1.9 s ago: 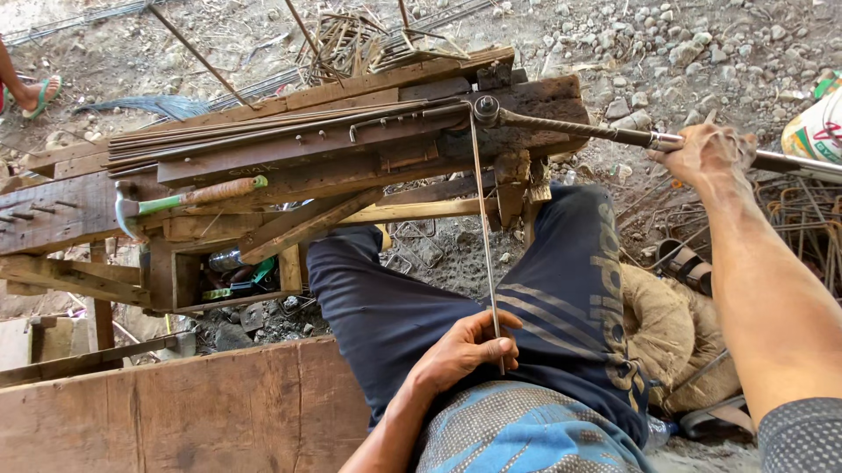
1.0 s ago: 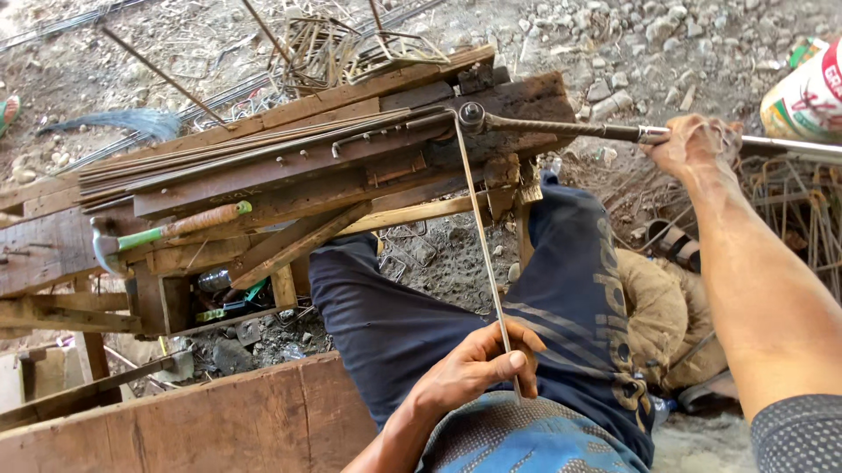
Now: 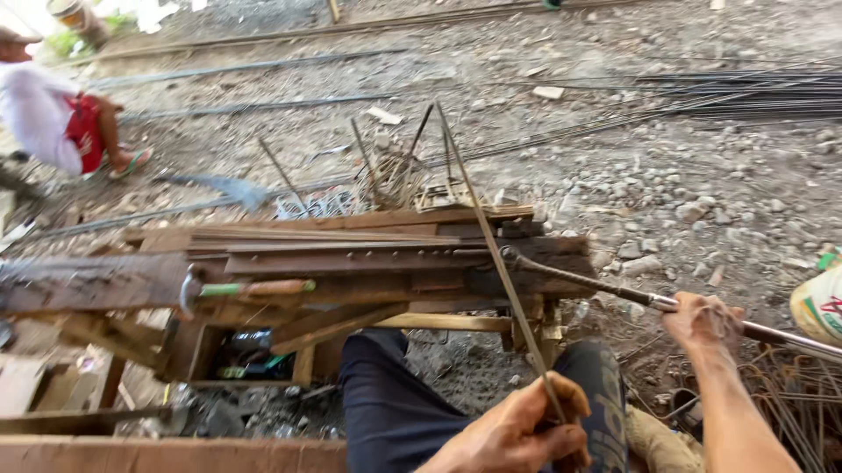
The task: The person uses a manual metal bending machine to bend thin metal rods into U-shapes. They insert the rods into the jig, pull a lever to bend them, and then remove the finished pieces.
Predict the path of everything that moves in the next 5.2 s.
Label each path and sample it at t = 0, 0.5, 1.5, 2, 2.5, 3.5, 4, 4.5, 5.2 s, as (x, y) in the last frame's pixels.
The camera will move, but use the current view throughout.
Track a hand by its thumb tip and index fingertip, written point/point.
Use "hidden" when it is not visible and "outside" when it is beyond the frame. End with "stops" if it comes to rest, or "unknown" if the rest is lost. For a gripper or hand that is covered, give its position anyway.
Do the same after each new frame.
thin metal rod: (463, 171) (499, 189) (490, 258) (500, 267) (497, 265) (486, 249) stops
long metal bending lever: (654, 301) (584, 187) stops
left hand: (583, 430)/(583, 417) (556, 413)/(559, 401) (435, 324)/(453, 329) (436, 333)/(453, 338) (451, 330)/(462, 329) (446, 309)/(445, 286) (444, 312)/(442, 288) (447, 311)/(444, 283) (452, 332)/(444, 291)
right hand: (673, 308)/(675, 319) (581, 303)/(571, 287) (619, 305)/(608, 305) (619, 301)/(617, 306) (583, 276)/(587, 277) (557, 248)/(561, 260) (542, 251)/(547, 264) (536, 251)/(541, 261) (533, 252)/(540, 261)

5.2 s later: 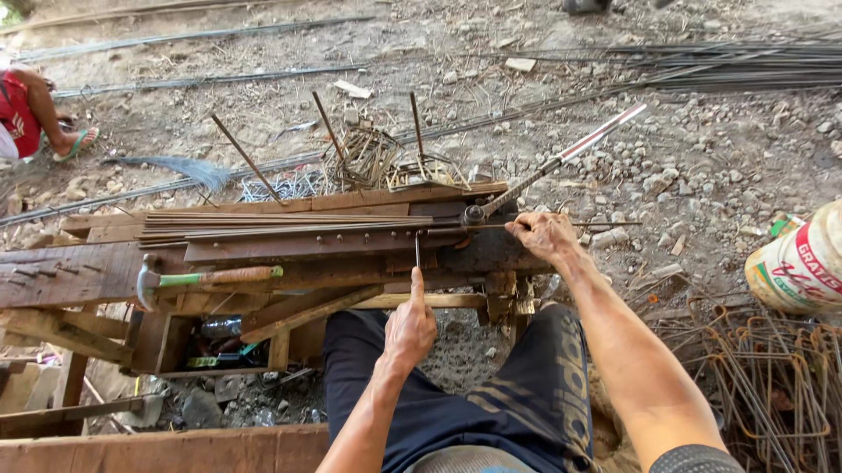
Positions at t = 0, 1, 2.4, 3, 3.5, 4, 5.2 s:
long metal bending lever: (560, 158) (560, 158) (588, 181) (622, 252) (623, 288) (625, 285) (615, 276)
left hand: (427, 309)/(418, 269) (427, 322)/(420, 273) (421, 325)/(414, 271) (421, 317)/(415, 304) (419, 314)/(423, 296) (434, 323)/(438, 317) (432, 310)/(433, 314)
right hand: (507, 227)/(514, 236) (508, 222)/(514, 228) (592, 188)/(596, 187) (617, 263)/(637, 270) (607, 294)/(637, 304) (619, 292)/(633, 299) (622, 288)/(624, 288)

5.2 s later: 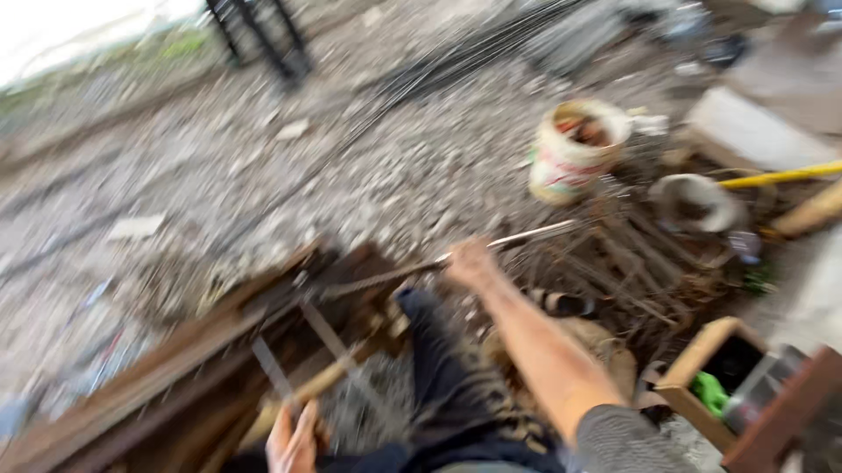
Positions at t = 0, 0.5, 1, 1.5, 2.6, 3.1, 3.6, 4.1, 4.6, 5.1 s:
thin metal rod: (301, 302) (296, 301) (295, 300) (294, 299) (270, 307) (200, 327) (251, 351) (254, 357) (224, 351) (240, 343)
long metal bending lever: (445, 259) (446, 259) (451, 268) (451, 261) (384, 265) (255, 227) stops
left hand: (311, 397)/(315, 399) (308, 411)/(310, 397) (304, 412)/(307, 397) (301, 416)/(307, 407) (233, 364)/(251, 351) (197, 401)/(192, 384) (221, 419)/(228, 393) (219, 417)/(217, 396) (196, 411)/(190, 395) (209, 399)/(202, 383)
right hand: (457, 263)/(459, 262) (445, 271)/(463, 264) (453, 279)/(474, 275) (454, 272)/(468, 262) (378, 289)/(363, 264) (336, 255)/(327, 268) (388, 254)/(376, 271) (375, 262)/(362, 276) (318, 270)/(315, 285) (322, 271)/(329, 288)

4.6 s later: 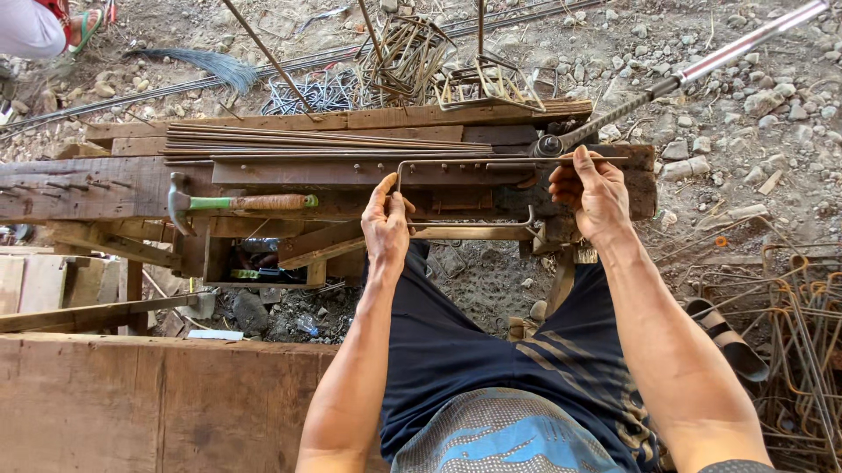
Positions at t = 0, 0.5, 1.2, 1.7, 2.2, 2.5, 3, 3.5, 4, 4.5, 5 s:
thin metal rod: (445, 162) (456, 162) (453, 165) (453, 171) (459, 162) (463, 166) stops
long metal bending lever: (678, 80) (678, 80) (661, 55) (686, 63) (702, 69) (736, 110) (758, 223) (755, 276) (751, 264) (753, 239) (743, 221)
left hand: (396, 196)/(398, 178) (407, 192)/(408, 174) (410, 198)/(406, 174) (406, 201)/(401, 178) (526, 231)/(521, 227) (527, 230)/(525, 226) (523, 227)/(521, 227) (523, 227)/(525, 223) (524, 230)/(528, 220) (529, 233)/(528, 224) (529, 233)/(527, 227)
right hand: (582, 148)/(563, 161) (577, 148)/(565, 170) (639, 111)/(637, 78) (672, 103)/(681, 91) (672, 114)/(679, 95) (702, 134)/(714, 139) (699, 223)/(733, 232) (686, 254)/(717, 266) (686, 254)/(718, 269) (688, 242)/(718, 249) (696, 233)/(721, 242)

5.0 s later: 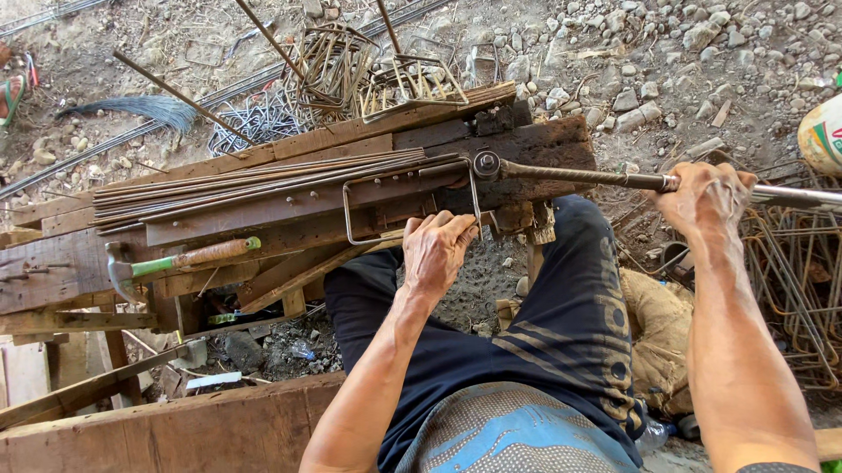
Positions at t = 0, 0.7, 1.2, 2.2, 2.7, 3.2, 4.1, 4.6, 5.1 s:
thin metal rod: (399, 169) (401, 174) (376, 127) (440, 222) (445, 229) stops
long metal bending lever: (666, 183) (667, 170) (666, 170) (659, 138) (614, 70) (619, 76) (627, 87) (654, 223) (640, 258)
left hand: (476, 228)/(474, 221) (372, 228)/(377, 194) (322, 188)/(350, 164) (492, 290)/(468, 236) (498, 292)/(475, 242) (503, 286)/(479, 244) (491, 283)/(476, 230) (489, 280)/(479, 227) (491, 274)/(475, 226)
right hand: (644, 188)/(670, 192) (647, 172)/(675, 184) (643, 173)/(672, 185) (640, 136)/(669, 152) (613, 76)/(623, 78) unknown

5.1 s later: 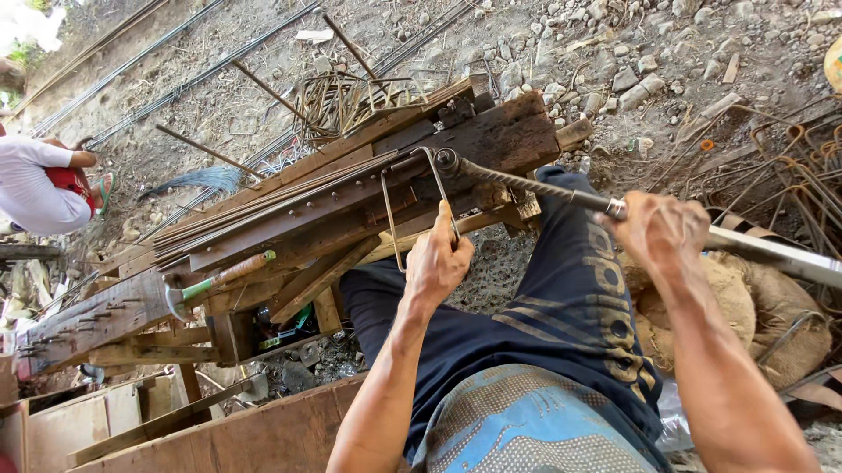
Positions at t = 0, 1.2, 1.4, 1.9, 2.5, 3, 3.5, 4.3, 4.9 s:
thin metal rod: (418, 208) (354, 204) (370, 204) (298, 145) hidden hidden hidden hidden hidden
long metal bending lever: (614, 208) (627, 158) (627, 167) (632, 169) (629, 165) (633, 163) (656, 162) (646, 157) (570, 126)
thin metal rod: hidden hidden hidden hidden hidden hidden hidden (284, 190) (315, 198)
left hand: (462, 241)/(444, 202) (309, 242)/(310, 232) (354, 253)/(353, 241) (289, 200)/(277, 205) (324, 183)/(305, 164) (318, 187)/(318, 188) (326, 191)/(318, 189) (309, 175)/(310, 181) (423, 210)/(426, 210)
right hand: (590, 217)/(636, 231) (615, 160)/(642, 172) (610, 171)/(645, 180) (615, 176)/(652, 183) (613, 171)/(648, 181) (618, 168)/(644, 169) (640, 163)/(673, 175) (636, 162)/(662, 171) (474, 211)/(465, 191)

